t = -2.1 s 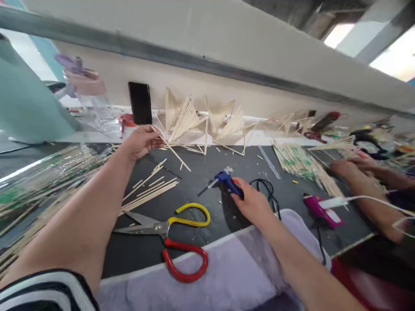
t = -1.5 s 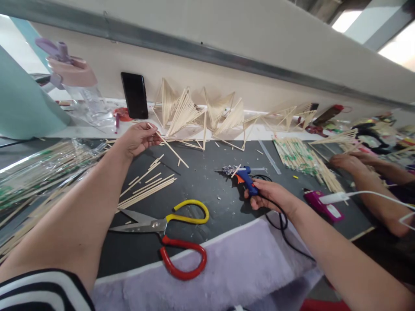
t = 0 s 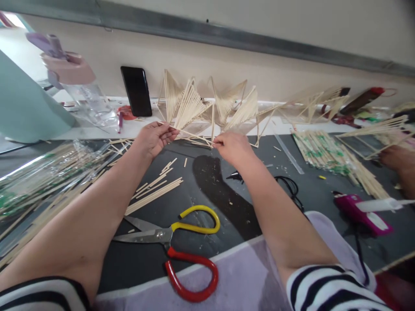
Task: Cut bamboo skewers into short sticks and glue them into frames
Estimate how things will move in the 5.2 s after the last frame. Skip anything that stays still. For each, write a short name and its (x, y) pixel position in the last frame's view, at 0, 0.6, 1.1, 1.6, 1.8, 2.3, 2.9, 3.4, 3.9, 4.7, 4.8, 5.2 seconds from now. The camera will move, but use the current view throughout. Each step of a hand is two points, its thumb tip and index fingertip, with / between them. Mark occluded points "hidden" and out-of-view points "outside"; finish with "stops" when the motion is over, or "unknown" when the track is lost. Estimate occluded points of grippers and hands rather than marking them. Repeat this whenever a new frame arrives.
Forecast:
single bamboo stick: (193, 136) (192, 141) (188, 142) (162, 146) (150, 134) (248, 196) (94, 296) (50, 280) (54, 276) (57, 254) (32, 304) (163, 204)
fanned bamboo stick frame: (191, 111) (191, 111) (191, 111) (191, 111) (191, 111) (191, 111) (191, 111) (188, 115) (187, 136) (181, 145) stops
left hand: (169, 125)/(170, 126) (168, 137)/(170, 130) (166, 129)/(166, 130) (148, 122)/(150, 124) (136, 97)/(139, 102) (251, 200)/(254, 166) (194, 248)/(201, 222) (127, 228)/(140, 211) (127, 229)/(138, 215) (100, 248)/(113, 214) unknown
right hand: (215, 144)/(214, 147) (217, 149)/(217, 153) (210, 153)/(209, 155) (208, 139)/(206, 144) (232, 114)/(222, 119) (244, 115)/(254, 110) (244, 111)/(245, 106) (205, 115)/(207, 100) (208, 135)/(210, 117) (220, 170)/(232, 140) (230, 177)/(238, 153) (190, 225)/(178, 221)

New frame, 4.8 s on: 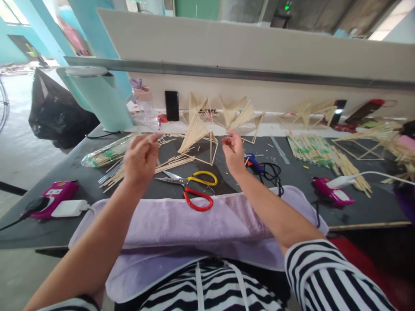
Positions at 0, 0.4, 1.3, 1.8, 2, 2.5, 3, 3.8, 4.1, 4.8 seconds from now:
single bamboo stick: (158, 155) (187, 154) (230, 138) (226, 147) (221, 149) (219, 153) stops
left hand: (158, 145)/(163, 138) (168, 132)/(174, 136) (220, 158)/(219, 163) (217, 164)/(217, 165) (208, 163)/(208, 165) (212, 165)/(207, 167) stops
right hand: (222, 146)/(227, 133) (199, 170)/(193, 170) (240, 142)/(235, 146) (233, 135)/(234, 135) (227, 139)/(227, 139) (221, 143)/(220, 141) stops

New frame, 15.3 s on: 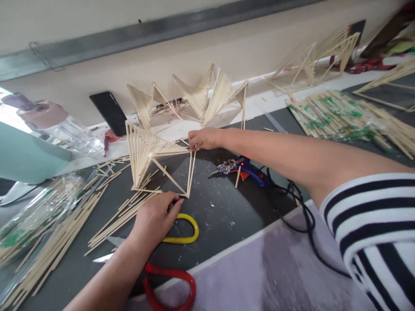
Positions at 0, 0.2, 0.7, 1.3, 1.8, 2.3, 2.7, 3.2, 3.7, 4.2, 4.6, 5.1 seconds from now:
single bamboo stick: (192, 172) (192, 173) (194, 172) (203, 168) (241, 78) (257, 97) (239, 117) (234, 124) (221, 143) (223, 136) (234, 134) (235, 130)
fanned bamboo stick frame: (153, 155) (152, 157) (153, 157) (154, 158) (154, 157) (152, 157) (129, 154) (127, 153) (153, 161) (156, 163) (158, 161) (174, 136)
left hand: (181, 201)/(179, 200) (181, 201)/(179, 201) (180, 200)/(179, 202) (179, 202)/(177, 206) (179, 198)/(176, 182) (157, 189)/(159, 195) (110, 180)/(119, 189) (107, 181)/(115, 189) (145, 190)/(154, 188) (135, 192)/(129, 185) (150, 168)/(152, 153) (163, 131)/(162, 128)
right hand: (198, 149)/(195, 151) (197, 149)/(195, 151) (199, 149)/(199, 152) (217, 138)/(215, 143) (269, 150)/(266, 150) (260, 171)/(259, 174) (250, 185)/(248, 191) (247, 184)/(246, 188) (237, 183)/(237, 183) (240, 178)/(240, 177) (249, 174)/(247, 174) (249, 174)/(248, 174)

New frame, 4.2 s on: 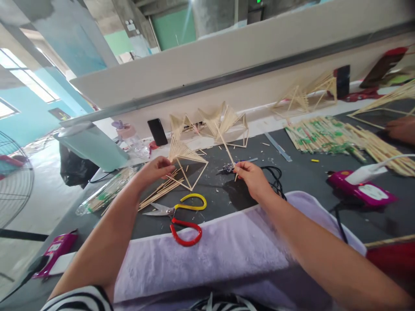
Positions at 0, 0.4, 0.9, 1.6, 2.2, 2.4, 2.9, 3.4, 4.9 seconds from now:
single bamboo stick: (224, 143) (230, 142) (230, 140) (229, 139) (228, 139) (229, 140) (230, 144) (225, 145) (177, 213)
fanned bamboo stick frame: (185, 159) (185, 159) (196, 145) (200, 142) (203, 140) (193, 138) stops
left hand: (176, 168)/(172, 167) (184, 159)/(184, 152) (192, 140)/(191, 139) unknown
right hand: (234, 168)/(235, 169) (238, 165)/(239, 166) (238, 164)/(239, 166) (238, 165)/(239, 166) (238, 164)/(239, 166) (237, 165)/(238, 166) (235, 167)/(237, 167) (232, 167)/(234, 168) (192, 205)/(190, 207)

